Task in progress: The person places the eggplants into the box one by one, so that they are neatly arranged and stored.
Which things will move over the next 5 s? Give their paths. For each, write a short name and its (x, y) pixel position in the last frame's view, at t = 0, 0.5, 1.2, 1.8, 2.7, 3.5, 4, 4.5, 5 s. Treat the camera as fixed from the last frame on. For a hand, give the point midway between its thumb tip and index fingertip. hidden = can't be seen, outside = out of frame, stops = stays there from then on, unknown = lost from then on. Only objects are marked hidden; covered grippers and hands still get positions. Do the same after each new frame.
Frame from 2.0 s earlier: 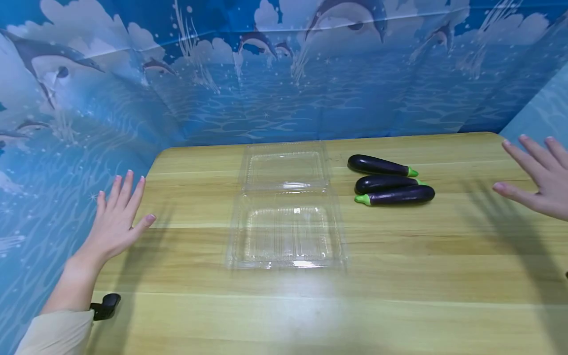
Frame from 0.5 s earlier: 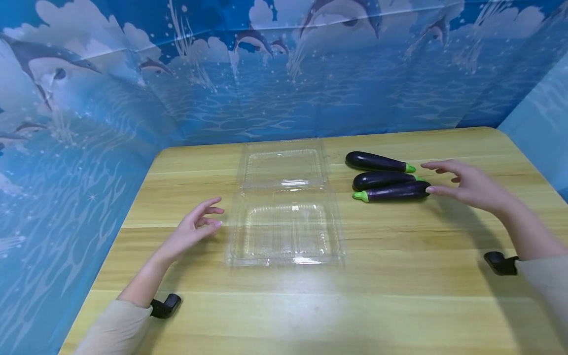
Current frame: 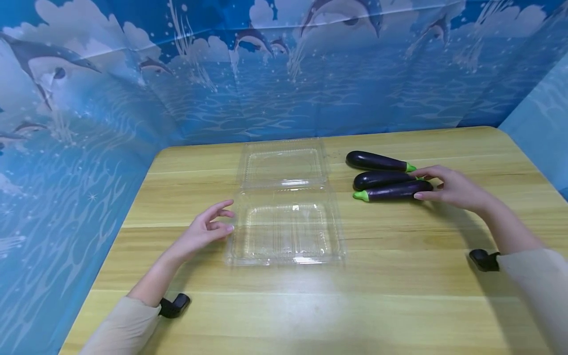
dark purple eggplant with green stem: (395, 191) (394, 192) (393, 191) (395, 191) (389, 181) (363, 179) (338, 182) (315, 193) (304, 196)
right hand: (422, 186) (421, 189) (421, 190) (424, 190) (420, 180) (393, 176) (367, 181) (344, 190) (333, 192)

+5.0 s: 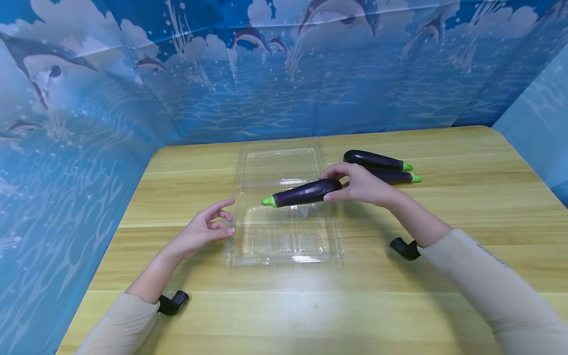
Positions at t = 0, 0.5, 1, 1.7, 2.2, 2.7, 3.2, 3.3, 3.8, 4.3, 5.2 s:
dark purple eggplant with green stem: (303, 194) (292, 197) (285, 201) (281, 209) stops
right hand: (331, 190) (318, 193) (307, 199) (304, 210) (304, 209) (310, 192) (345, 174) (354, 170) (400, 162) (418, 163) (408, 171)

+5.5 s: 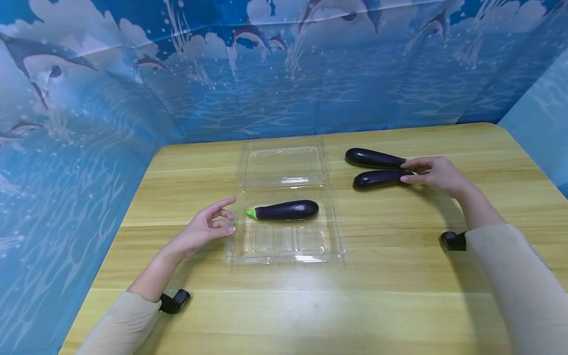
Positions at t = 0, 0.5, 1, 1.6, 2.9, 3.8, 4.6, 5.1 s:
dark purple eggplant with green stem: (386, 177) (386, 180) (384, 182) (384, 183) (381, 174) (362, 176) (336, 186) (313, 196)
right hand: (409, 172) (409, 178) (409, 180) (409, 180) (409, 172) (390, 174) (366, 184) (342, 194)

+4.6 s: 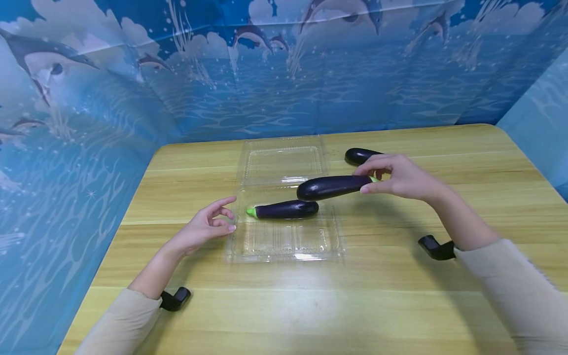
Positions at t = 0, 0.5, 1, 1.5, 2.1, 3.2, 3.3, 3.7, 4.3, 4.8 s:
dark purple eggplant with green stem: (337, 185) (314, 196) (299, 206) (286, 216) (285, 219) stops
right hand: (366, 184) (342, 193) (325, 204) (311, 214) (306, 218) (309, 220) (308, 220) (313, 207) (354, 181) (386, 168)

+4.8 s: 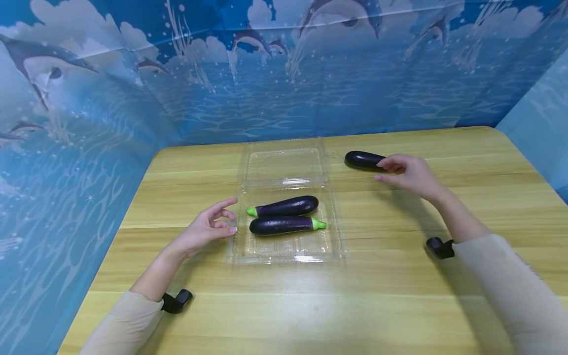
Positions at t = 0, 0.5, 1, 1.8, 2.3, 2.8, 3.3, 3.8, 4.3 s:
dark purple eggplant with green stem: (371, 161) (371, 161) (371, 161) (377, 162) (375, 164) (373, 163) (371, 164) (368, 165) (361, 170)
right hand: (385, 171) (400, 162) (400, 161) (396, 164) (394, 166) (393, 166) (392, 166) (389, 168) (383, 172)

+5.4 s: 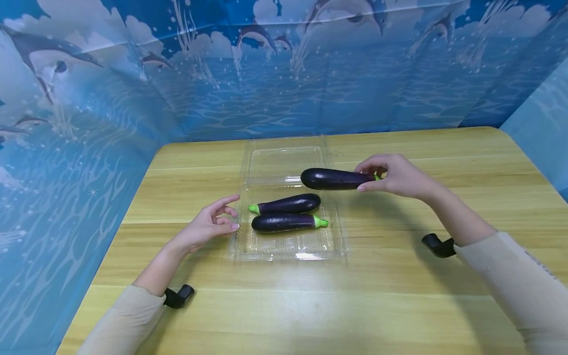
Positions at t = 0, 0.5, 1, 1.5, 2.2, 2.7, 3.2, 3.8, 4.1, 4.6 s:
dark purple eggplant with green stem: (341, 179) (326, 192) (311, 204) (295, 218) (282, 235) (279, 237) (278, 238) (283, 240) stops
right hand: (365, 181) (350, 195) (335, 206) (319, 218) (305, 233) (302, 236) (301, 237) (303, 236) (304, 234) (314, 214)

